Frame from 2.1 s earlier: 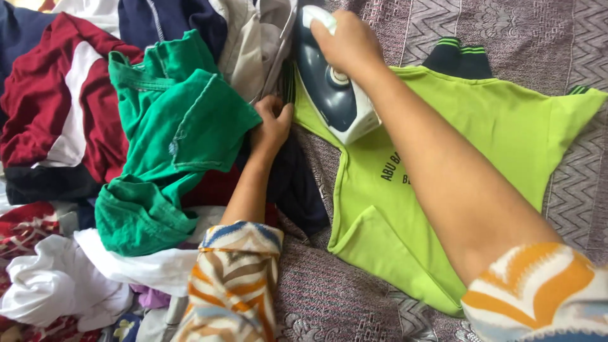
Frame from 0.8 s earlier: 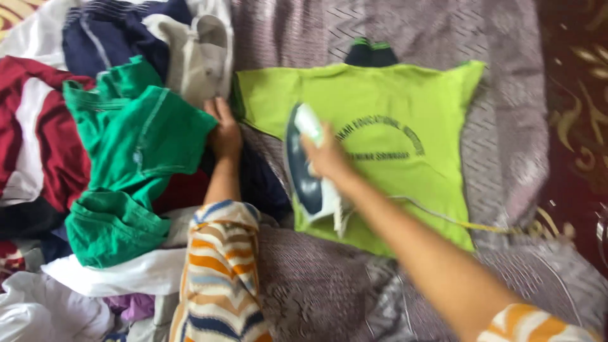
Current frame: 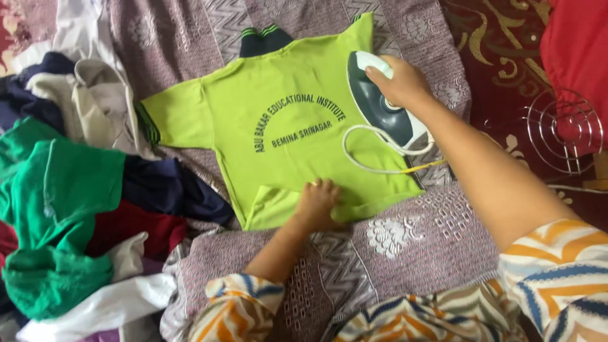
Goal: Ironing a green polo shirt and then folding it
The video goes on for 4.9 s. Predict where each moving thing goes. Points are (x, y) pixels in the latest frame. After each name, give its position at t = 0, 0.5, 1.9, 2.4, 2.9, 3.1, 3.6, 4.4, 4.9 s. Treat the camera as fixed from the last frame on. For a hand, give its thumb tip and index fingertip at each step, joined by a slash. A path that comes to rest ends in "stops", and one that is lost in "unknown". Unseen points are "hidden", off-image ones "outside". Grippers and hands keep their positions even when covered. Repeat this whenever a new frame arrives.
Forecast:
white and dark teal iron: (384, 101) (361, 92) (379, 143) (371, 144) (375, 141) (374, 138) (376, 142) (376, 64) (368, 53)
lime green polo shirt: (296, 131) (288, 131) (281, 132) (289, 139) (291, 123) (298, 119) (283, 97) (291, 133) (291, 133)
left hand: (345, 217)/(340, 180) (351, 226)/(367, 221) (291, 219)/(284, 218) (350, 26)/(329, 14) (355, 25)/(365, 15) (361, 32)/(375, 24) (367, 54)/(382, 44) (351, 191)/(351, 177) (359, 201)/(358, 183)
right hand: (363, 73)/(374, 60) (345, 62)/(357, 56) (359, 145)/(353, 127) (345, 162)/(342, 144) (350, 159)/(349, 147) (350, 158)/(350, 146) (349, 159)/(346, 145) (357, 32)/(368, 24) (348, 20)/(363, 17)

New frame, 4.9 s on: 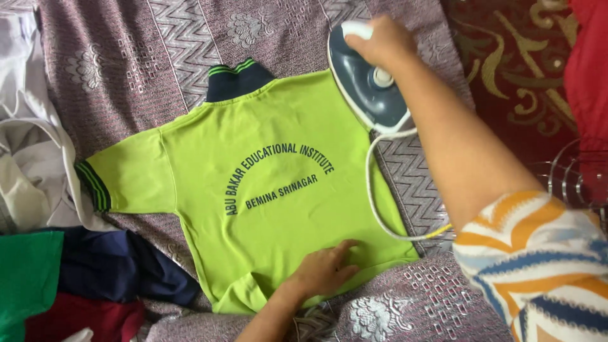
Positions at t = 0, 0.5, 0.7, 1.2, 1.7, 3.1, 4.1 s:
white and dark teal iron: (372, 78) (384, 113) (350, 105) (212, 127) (254, 122) (354, 224) (334, 215)
lime green polo shirt: (280, 185) (280, 185) (280, 185) (280, 185) (280, 185) (281, 178) (270, 175)
left hand: (356, 267)/(356, 240) (353, 267)/(352, 239) (354, 264)/(353, 239) (366, 267)/(363, 238) (365, 270)/(364, 240) (385, 305)/(385, 276) (372, 284)/(368, 266)
right hand: (348, 39)/(367, 32) (363, 70)/(382, 67) (326, 83)/(336, 59) (190, 134)/(190, 104) (245, 119)/(242, 89) (341, 235)/(332, 198) (314, 238)/(306, 200)

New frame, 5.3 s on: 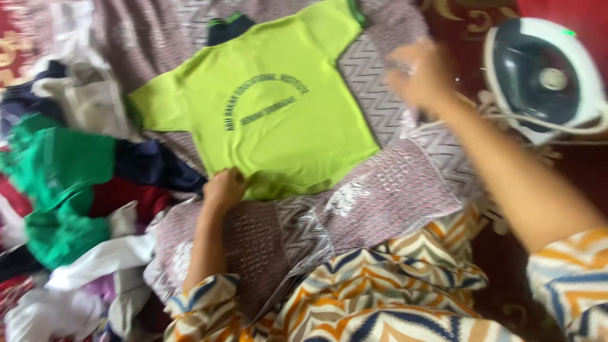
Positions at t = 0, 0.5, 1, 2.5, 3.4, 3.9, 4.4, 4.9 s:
lime green polo shirt: (271, 109) (280, 106) (292, 16) (273, 79) (269, 98) (294, 105) (278, 101) (275, 106)
left hand: (250, 180)/(240, 180) (208, 147)/(227, 151) outside (189, 133)/(177, 137) (226, 155)/(218, 154) (182, 118)/(184, 116) (203, 167)/(196, 164) (242, 180)/(240, 166)
right hand: (395, 80)/(398, 59) (269, 199)/(271, 192) outside (367, 99)/(371, 97) (329, 117)/(337, 111) (224, 114)/(225, 112) (247, 160)/(239, 145) (279, 80)/(275, 71)

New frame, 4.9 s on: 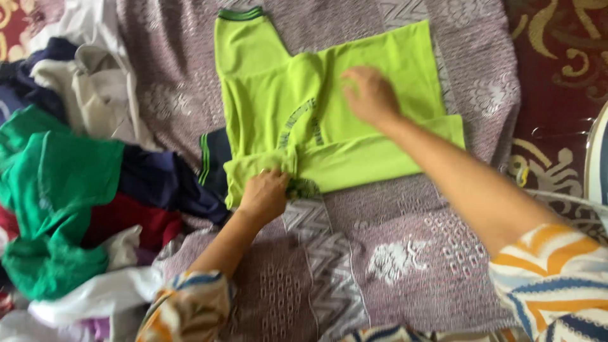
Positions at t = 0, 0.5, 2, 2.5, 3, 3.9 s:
lime green polo shirt: (333, 119) (342, 127) (340, 145) (334, 144) (281, 155) (295, 156)
left hand: (290, 197)/(288, 181) (217, 86)/(211, 84) (263, 152)/(254, 150) (304, 169)/(294, 142) (208, 158)/(244, 148) (258, 155)/(250, 146)
right hand: (346, 92)/(343, 81) (407, 59)/(401, 43) (295, 171)/(300, 161) (434, 121)/(462, 111) (268, 141)/(273, 132) (318, 128)/(317, 116)

